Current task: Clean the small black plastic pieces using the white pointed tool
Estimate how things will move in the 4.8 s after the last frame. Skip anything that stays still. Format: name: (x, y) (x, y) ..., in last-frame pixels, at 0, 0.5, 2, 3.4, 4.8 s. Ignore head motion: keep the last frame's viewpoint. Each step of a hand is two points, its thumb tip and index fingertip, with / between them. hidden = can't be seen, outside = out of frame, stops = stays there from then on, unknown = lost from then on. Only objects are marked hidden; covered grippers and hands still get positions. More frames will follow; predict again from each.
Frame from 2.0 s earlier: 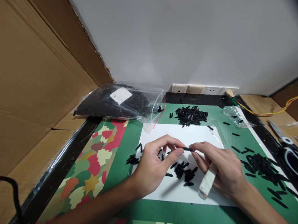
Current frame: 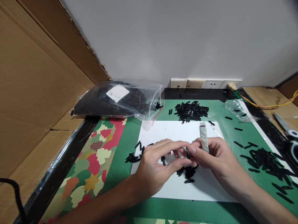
white pointed tool: (204, 138) (221, 136) (213, 179) (214, 179) (205, 180)
small black plastic piece: (188, 152) (185, 149) (179, 146) (179, 145) (179, 141)
left hand: (194, 162)/(193, 148) (186, 156)/(189, 144) (177, 150)/(181, 143) (176, 147)/(179, 140) (177, 145)/(178, 137)
right hand: (187, 148)/(191, 165) (200, 135)/(194, 146) (191, 161)/(189, 163) (192, 161)/(197, 168) (190, 157)/(185, 163)

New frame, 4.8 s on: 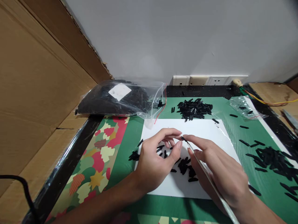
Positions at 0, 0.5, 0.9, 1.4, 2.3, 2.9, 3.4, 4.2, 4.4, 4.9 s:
white pointed tool: (210, 178) (207, 181) (220, 175) (216, 180) (211, 180) (202, 179) (218, 179) (217, 179) (212, 179) (211, 180)
left hand: (180, 143)/(181, 134) (179, 139)/(180, 142) (177, 143)/(181, 144) (176, 144)/(183, 145) (174, 143)/(182, 145) (177, 143)/(183, 143) (174, 145)/(177, 140) (175, 145)/(179, 141) (178, 145)/(183, 143) (179, 147)/(179, 139)
right hand: (194, 154)/(188, 161) (193, 159)/(190, 167) (202, 149)/(201, 158) (194, 161)/(196, 167) (196, 156)/(189, 156) (192, 160)/(186, 166) (197, 159)/(202, 170) (194, 159)/(197, 164) (194, 158)/(191, 165) (196, 159)/(190, 165)

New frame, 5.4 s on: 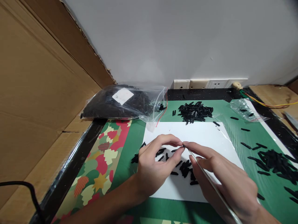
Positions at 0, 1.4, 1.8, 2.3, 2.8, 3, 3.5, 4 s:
white pointed tool: (210, 182) (206, 155) (206, 152) stops
small black plastic piece: (183, 146) (188, 147) (189, 149) (190, 151) (189, 151) (190, 151) (189, 152) (190, 155)
left hand: (180, 148)/(181, 144) (190, 150)/(189, 144) (189, 150)/(190, 148) (187, 153)/(194, 151) (184, 152)/(193, 153) (184, 151)/(192, 154) (189, 153)/(188, 151) (189, 154)/(192, 155)
right hand: (195, 161)/(185, 153) (208, 140)/(201, 141) (202, 145)/(194, 144) (197, 154)/(194, 154) (198, 158)/(191, 155) (199, 153)/(194, 156) (197, 155)/(195, 154) (195, 152)/(194, 161)

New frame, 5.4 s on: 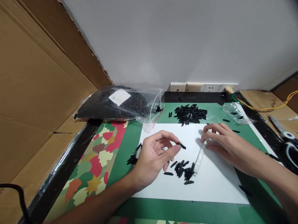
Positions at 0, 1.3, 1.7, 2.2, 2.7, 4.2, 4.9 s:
white pointed tool: (200, 157) (230, 171) (220, 173) (215, 176) (201, 179) (210, 179) (216, 178)
small black plastic piece: (181, 146) (179, 144) (177, 141) (177, 141) (180, 147) (177, 144) (179, 144)
left hand: (183, 147)/(178, 144) (181, 142)/(177, 142) (177, 140)/(175, 138) (176, 143)/(177, 141) (181, 150)/(176, 144) (178, 146)/(174, 143) (179, 146)/(174, 142)
right hand: (208, 142)/(202, 144) (199, 156)/(202, 155) (196, 160)/(198, 160) (196, 157)/(195, 161) (191, 162)/(187, 167) (192, 156)/(185, 155) (196, 153)/(194, 161)

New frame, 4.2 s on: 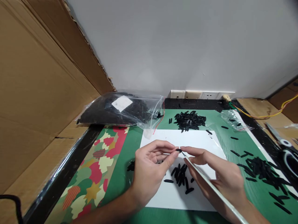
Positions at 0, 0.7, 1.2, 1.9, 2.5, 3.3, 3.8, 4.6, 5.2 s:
white pointed tool: (210, 185) (216, 185) (216, 185) (218, 182) (216, 182) (229, 178) (233, 180) (197, 183) (197, 186)
left hand: (179, 152)/(175, 149) (180, 152)/(176, 148) (180, 152)/(175, 148) (180, 152)/(175, 153) (180, 154)/(174, 157) (179, 151)/(169, 151) (181, 153)/(170, 152) (181, 152)/(166, 154) (183, 153)/(166, 153)
right hand: (192, 162)/(186, 161) (197, 160)/(195, 167) (192, 169)/(195, 174) (191, 163)/(197, 172) (191, 164)/(192, 166) (187, 161)/(194, 166) (189, 161)/(197, 167) (190, 164)/(185, 171) (189, 164)/(185, 170)

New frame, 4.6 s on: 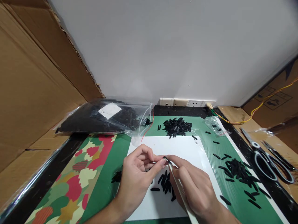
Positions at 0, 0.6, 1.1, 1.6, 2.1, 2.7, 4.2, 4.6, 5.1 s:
white pointed tool: (181, 190) (181, 193) (214, 186) (213, 184) (213, 188) (203, 194) (209, 192) (196, 179) (186, 175)
small black plastic piece: (166, 159) (167, 159) (166, 158) (167, 158) (168, 159) (168, 160) (167, 161) (169, 161) (172, 160)
left hand: (167, 159)/(153, 163) (168, 160)/(152, 162) (166, 157)/(164, 154) (165, 157)/(165, 155) (165, 159)/(164, 156) (165, 161)/(165, 159) (165, 161)/(164, 159) (167, 158)/(164, 159) (168, 160)/(167, 162)
right hand: (175, 172)/(170, 179) (174, 171)/(170, 178) (177, 161)/(183, 170) (175, 166)/(179, 173) (174, 166)/(178, 173) (176, 170)/(179, 178) (179, 170)/(182, 173) (187, 155)/(184, 159) (177, 161)/(174, 148)

